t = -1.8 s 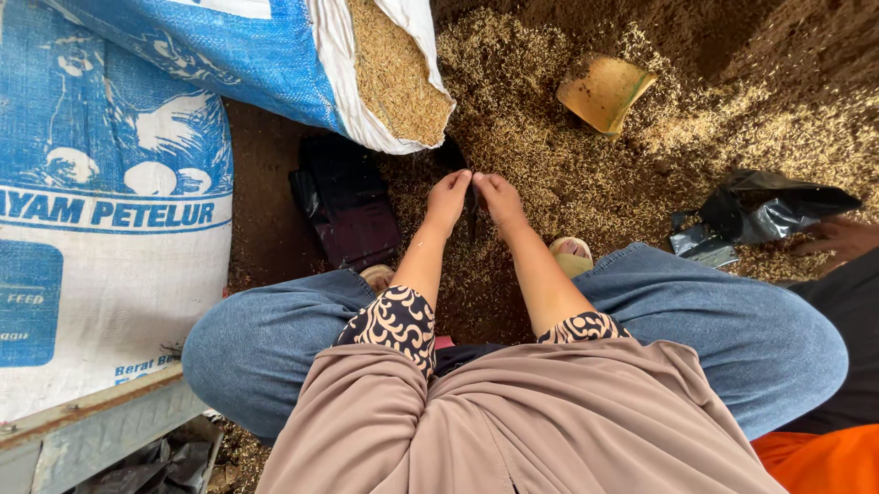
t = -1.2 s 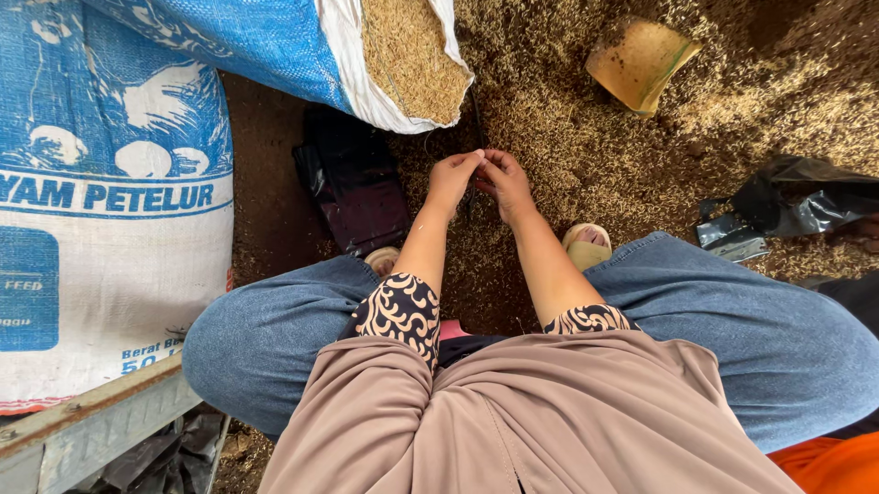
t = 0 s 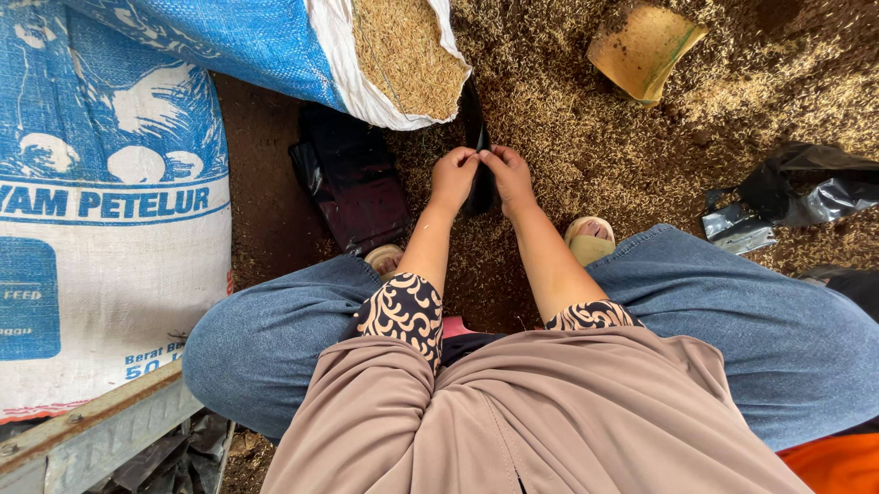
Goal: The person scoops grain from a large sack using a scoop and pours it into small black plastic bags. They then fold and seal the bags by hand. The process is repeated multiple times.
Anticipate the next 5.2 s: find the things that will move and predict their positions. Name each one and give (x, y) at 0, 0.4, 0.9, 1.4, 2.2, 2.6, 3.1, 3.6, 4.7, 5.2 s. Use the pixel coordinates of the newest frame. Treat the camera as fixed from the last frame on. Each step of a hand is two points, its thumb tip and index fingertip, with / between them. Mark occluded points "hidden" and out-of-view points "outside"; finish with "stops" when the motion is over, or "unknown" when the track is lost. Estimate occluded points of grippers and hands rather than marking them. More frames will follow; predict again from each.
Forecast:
small black plastic bag: (477, 143) (499, 113) (527, 130) (538, 89) (489, 107) (496, 121) (491, 101) (500, 110) (518, 70) (500, 111)
left hand: (476, 156)/(478, 158) (487, 141)/(478, 154) (488, 126)/(478, 143) (462, 100)/(449, 113) (479, 108)/(481, 99) (489, 114)/(496, 112) (490, 119)/(493, 120) (490, 109)/(475, 108) (489, 120)/(483, 125) (480, 124)/(487, 107)
right hand: (487, 152)/(486, 152) (501, 139)/(500, 147) (558, 123)/(557, 129) (595, 102)/(591, 109) (537, 116)/(532, 109) (509, 109)/(498, 106) (512, 111)/(507, 126) (523, 110)/(526, 117) (515, 130)/(523, 135) (522, 117)/(517, 108)

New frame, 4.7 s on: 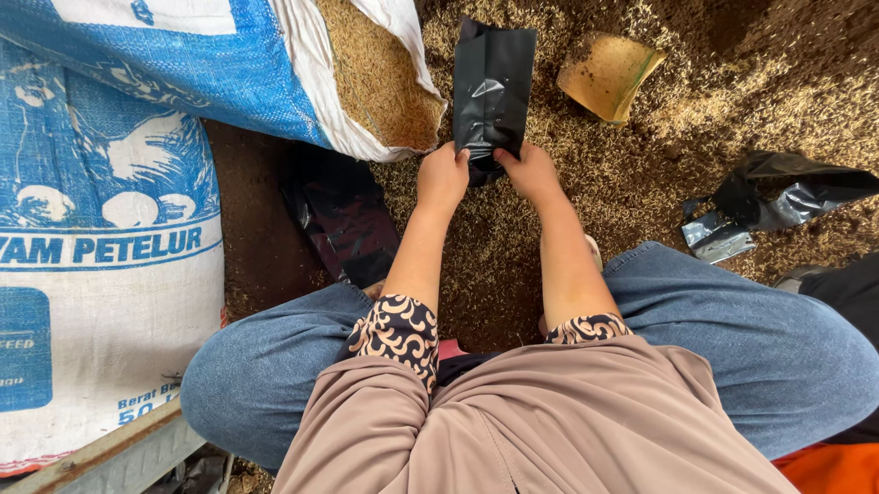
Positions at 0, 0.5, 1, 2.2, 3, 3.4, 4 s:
small black plastic bag: (490, 99) (476, 138) (488, 148) (464, 116) stops
left hand: (466, 147)/(462, 151) (458, 150)/(464, 134) (468, 134)/(466, 126) (484, 141)/(482, 138) (479, 138)/(482, 138) (480, 141)/(482, 140) (479, 134)/(475, 127)
right hand: (493, 155)/(501, 158) (498, 142)/(492, 134) (531, 131)/(519, 114) (491, 140)/(486, 126) (488, 140)/(483, 130) (494, 137)/(480, 137) (487, 140)/(480, 142)

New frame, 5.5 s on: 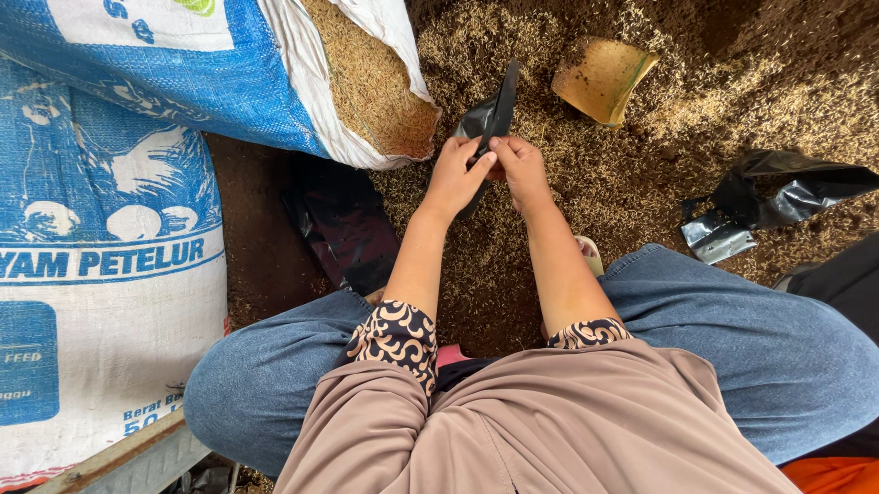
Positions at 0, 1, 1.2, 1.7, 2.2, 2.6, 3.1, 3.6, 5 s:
small black plastic bag: (488, 126) (476, 145) (483, 145) (471, 125) (483, 130) (479, 122) (478, 156) (491, 178) (540, 157)
left hand: (490, 155)/(487, 142) (475, 148)/(474, 155) (468, 140)/(465, 152) (472, 143)/(466, 151) (465, 142)/(462, 150) (471, 149)/(465, 161) (488, 188)/(476, 195) (485, 163)/(464, 163) (527, 170)/(521, 162)
right hand: (495, 140)/(487, 147) (493, 140)/(497, 149) (505, 131)/(509, 142) (489, 144)/(490, 150) (513, 140)/(510, 142) (504, 152)/(502, 154) (505, 149)/(510, 136) (501, 149)/(506, 142) (555, 143)/(556, 159)

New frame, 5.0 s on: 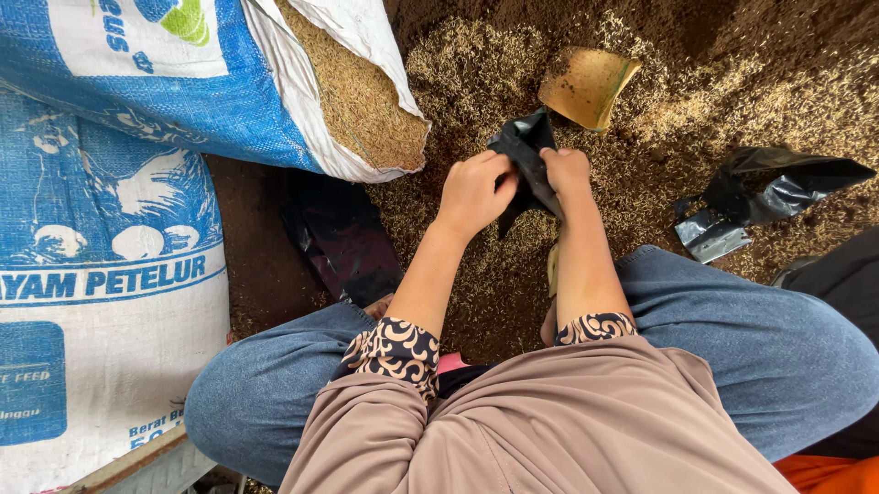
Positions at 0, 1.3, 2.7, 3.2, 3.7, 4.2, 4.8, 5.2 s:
small black plastic bag: (527, 165) (486, 150) (495, 179) (477, 165) (482, 194) (454, 192) (413, 191) (413, 191)
left hand: (514, 178)/(508, 171) (449, 145)/(453, 152) (474, 189)/(460, 156) (460, 180)/(451, 182) (435, 202)/(432, 191) (420, 200)/(411, 197) (450, 215)/(435, 231) (471, 208)/(450, 199)
right hand: (543, 151)/(545, 166) (482, 189)/(511, 163) (533, 152)/(523, 135) (491, 172)/(504, 162) (531, 184)/(531, 175) (447, 211)/(444, 191) (600, 107)/(625, 106) (610, 103)/(617, 84)

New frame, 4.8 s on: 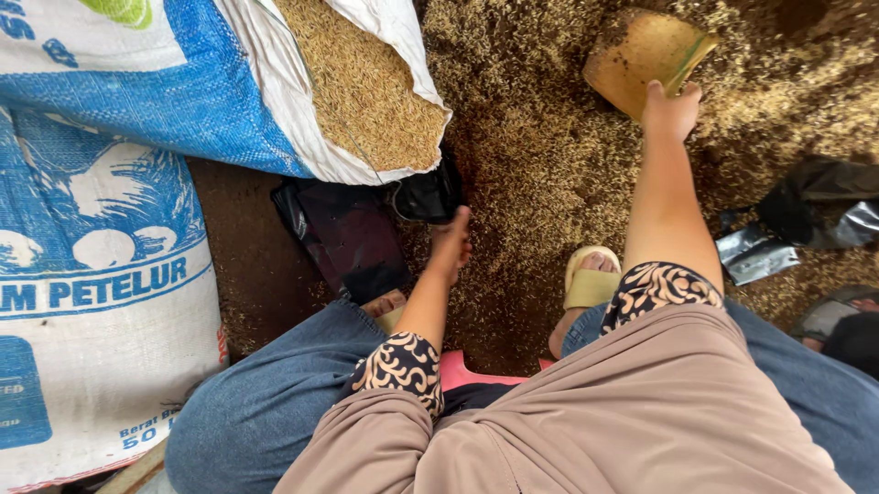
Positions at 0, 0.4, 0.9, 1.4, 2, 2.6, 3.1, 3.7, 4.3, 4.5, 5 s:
small black plastic bag: (429, 189) (429, 189) (429, 189) (429, 189) (429, 189) (432, 173) (422, 185) (501, 134) (515, 135) (515, 136) (483, 140)
yellow plastic scoop: (646, 63) (634, 66) (570, 76) (559, 105) (563, 125) (561, 154) (573, 160) (593, 135) (577, 164) (565, 157) (528, 135)
left hand: (465, 211)/(447, 221) (489, 204)/(466, 189) (485, 141)/(446, 142) (528, 121)/(488, 117) (480, 206)/(469, 180) (450, 178)/(441, 158) (454, 215)/(400, 238) (501, 183)/(476, 180) (505, 168)/(493, 136) (504, 183)/(499, 147) (489, 182)/(483, 190)
right hand: (654, 90)/(686, 90) (669, 88)/(680, 62) (624, 88)/(615, 53) (583, 114)/(600, 96) (585, 117)/(597, 114) (578, 138)/(595, 143) (591, 148)/(604, 147) (621, 121)/(629, 133) (588, 149)/(599, 146) (587, 137)/(598, 151) (498, 144)/(574, 104)

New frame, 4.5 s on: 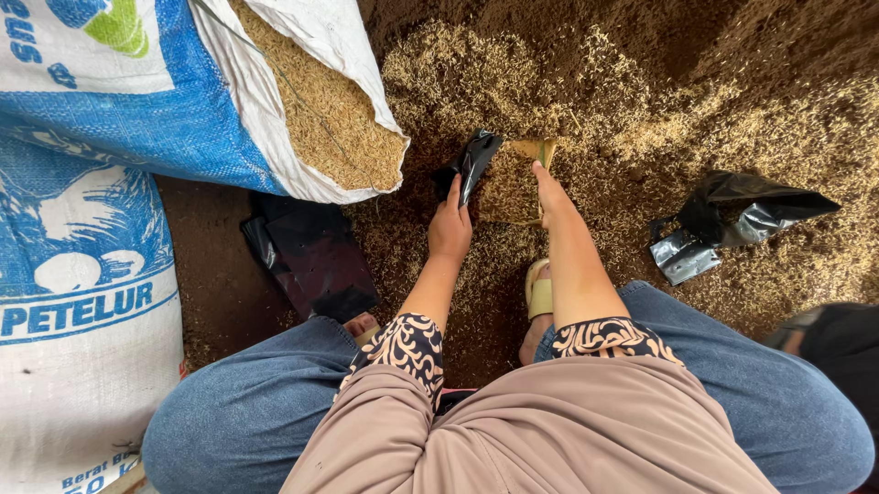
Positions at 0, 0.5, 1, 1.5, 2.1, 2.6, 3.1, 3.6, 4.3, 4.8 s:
small black plastic bag: (470, 165) (442, 169) (436, 180) (444, 178) (444, 178) (444, 178) (440, 184) (436, 204) (448, 198) (448, 215)
yellow plastic scoop: (515, 181) (479, 156) (492, 128) (571, 206) (544, 200) (558, 183) (474, 136) (441, 163) (572, 137) (572, 137)
left hand: (463, 205)/(456, 174) (449, 204)/(444, 213) (416, 206)/(418, 222) (456, 242)/(418, 234) (518, 215)/(477, 211) (474, 230)/(476, 251) (414, 181)/(389, 180) (416, 209)/(415, 210) (414, 187)/(399, 184) (400, 219)/(398, 213)
right hand: (533, 164)/(545, 178) (454, 168)/(516, 133) (480, 152)/(537, 94) (592, 212)/(617, 178) (562, 205)/(581, 179) (574, 188)/(590, 177) (491, 134)/(517, 110) (455, 188)/(469, 127) (473, 172)/(481, 173) (469, 184)/(465, 178)

